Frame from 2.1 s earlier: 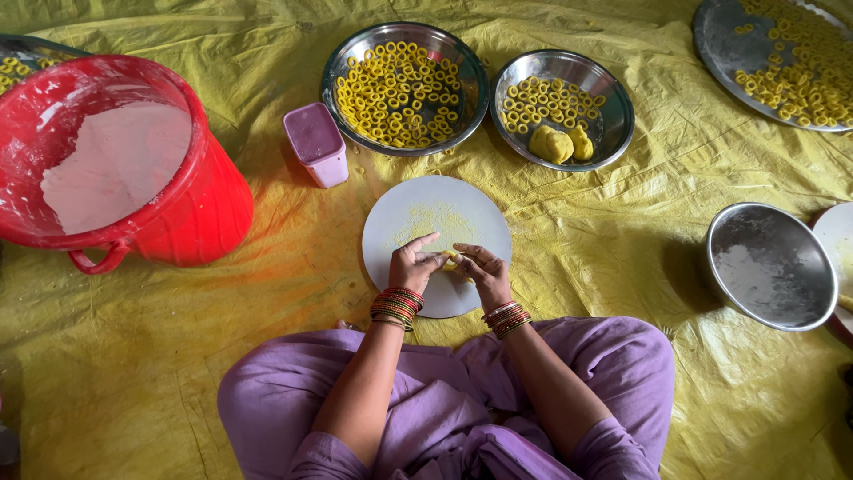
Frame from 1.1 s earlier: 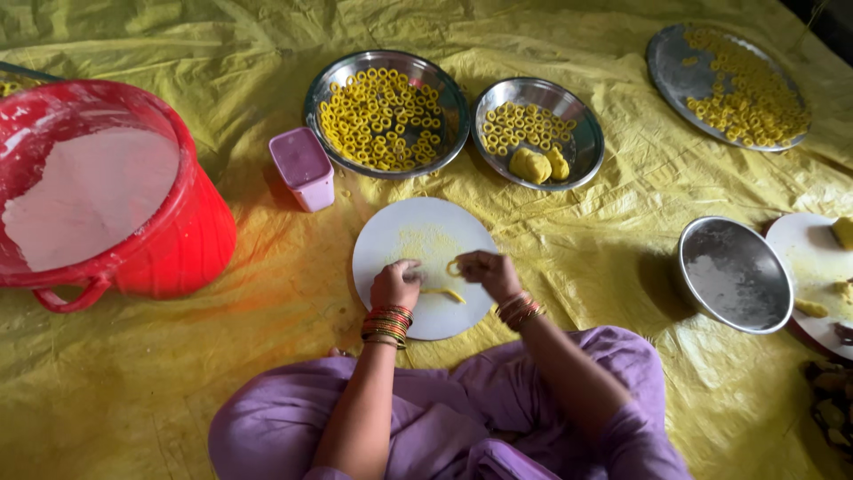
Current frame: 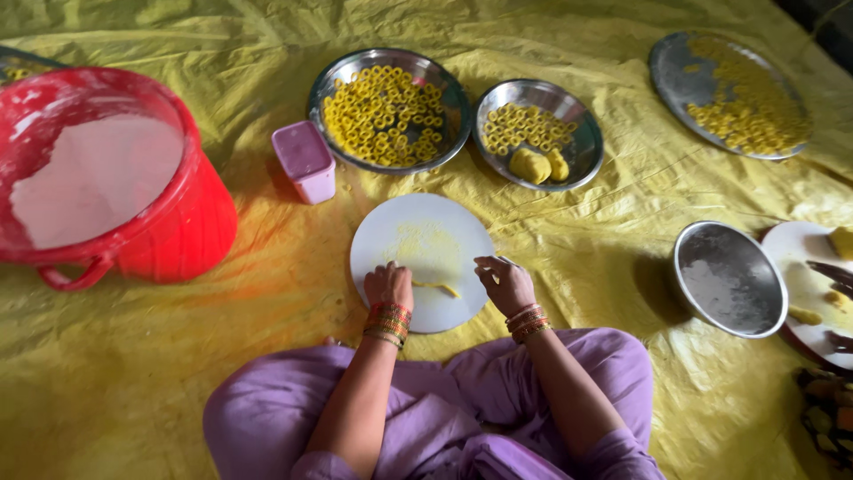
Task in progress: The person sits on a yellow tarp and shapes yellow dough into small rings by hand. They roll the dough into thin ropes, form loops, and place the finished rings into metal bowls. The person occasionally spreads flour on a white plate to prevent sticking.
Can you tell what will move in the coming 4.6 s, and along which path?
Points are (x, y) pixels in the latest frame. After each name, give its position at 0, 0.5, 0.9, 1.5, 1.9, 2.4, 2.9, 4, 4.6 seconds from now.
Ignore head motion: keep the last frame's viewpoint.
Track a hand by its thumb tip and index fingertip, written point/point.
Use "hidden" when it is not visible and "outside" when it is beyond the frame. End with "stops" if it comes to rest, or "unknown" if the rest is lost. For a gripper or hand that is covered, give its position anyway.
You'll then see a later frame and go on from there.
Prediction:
thin yellow dough piece: (436, 285) (431, 282) (440, 278) (437, 273) (445, 270) (451, 272) (442, 281) hidden (447, 288)
left hand: (401, 278)/(401, 281) (405, 274)/(407, 276) (426, 293)/(423, 288) (427, 260)/(431, 254) (438, 269)/(442, 254) (428, 272)/(431, 251) (427, 264)/(424, 247) (432, 265)/(435, 252) (439, 275)/(436, 261)
right hand: (479, 271)/(478, 263) (446, 292)/(449, 281) (458, 273)/(458, 265) (448, 284)/(441, 273) (454, 279)/(446, 274) (458, 273)/(450, 269) (446, 282)/(446, 271) (454, 276)/(448, 272) (517, 219)/(505, 216)

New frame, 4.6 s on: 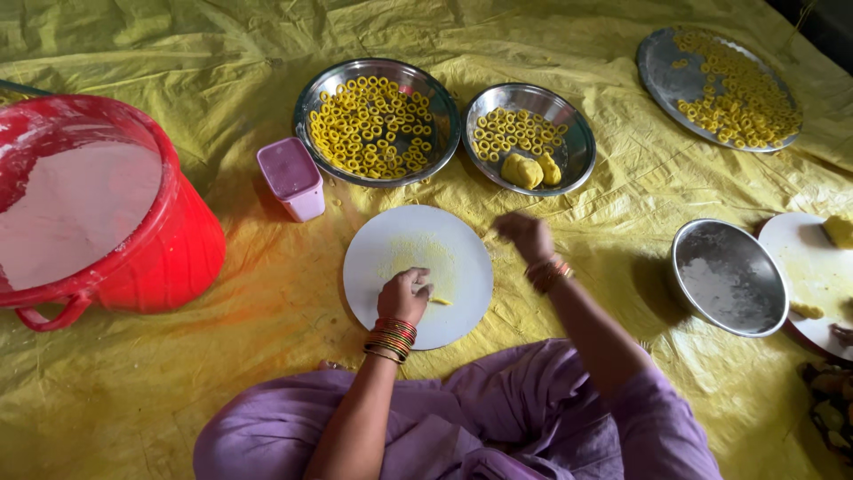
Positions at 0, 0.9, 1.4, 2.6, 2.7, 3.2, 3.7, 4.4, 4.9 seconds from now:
left hand: (431, 287)/(426, 273) (424, 296)/(429, 296) (428, 290)/(427, 284) (355, 238)/(349, 225) (363, 242)/(357, 229) (356, 242)/(335, 231) (355, 243)/(337, 232) (395, 262)/(393, 248) (435, 290)/(437, 285)
right hand: (507, 224)/(495, 222) (454, 286)/(455, 271) (449, 292)/(445, 281) (388, 327)/(409, 275) (386, 287)/(415, 243) (383, 280)/(418, 242) (402, 269)/(433, 233) (435, 270)/(435, 266) (454, 287)/(453, 284)

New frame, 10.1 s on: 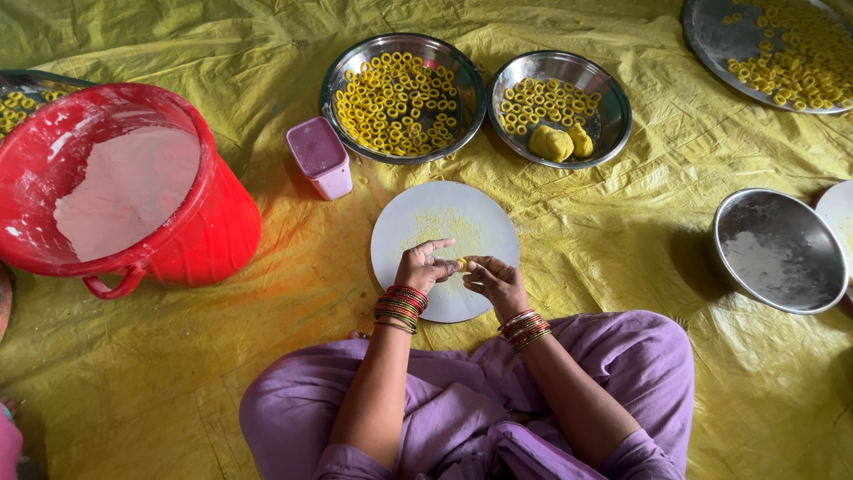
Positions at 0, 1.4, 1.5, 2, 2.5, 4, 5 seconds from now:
left hand: (459, 266)/(455, 241) (457, 263)/(454, 242) (458, 263)/(455, 242) (460, 266)/(456, 243) (457, 268)/(458, 245) (454, 272)/(458, 246) (458, 270)/(457, 271)

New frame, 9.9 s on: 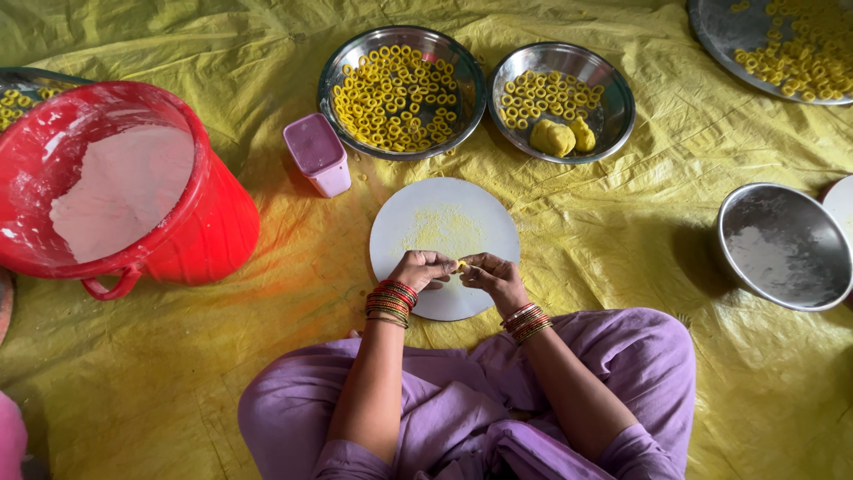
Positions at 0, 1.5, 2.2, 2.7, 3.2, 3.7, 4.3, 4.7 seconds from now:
left hand: (454, 265)/(453, 269) (438, 297)/(411, 244) (428, 295)/(421, 278) (430, 300)/(414, 287) (430, 287)/(398, 236) (396, 252)/(378, 236) (394, 255)/(392, 252) (387, 260)/(391, 239)
right hand: (470, 268)/(464, 264) (561, 181)/(557, 188) (445, 309)/(464, 266) (441, 295)/(465, 260) (439, 301)/(456, 268) (421, 256)/(418, 229) (446, 249)/(471, 218) (394, 216)/(418, 181)

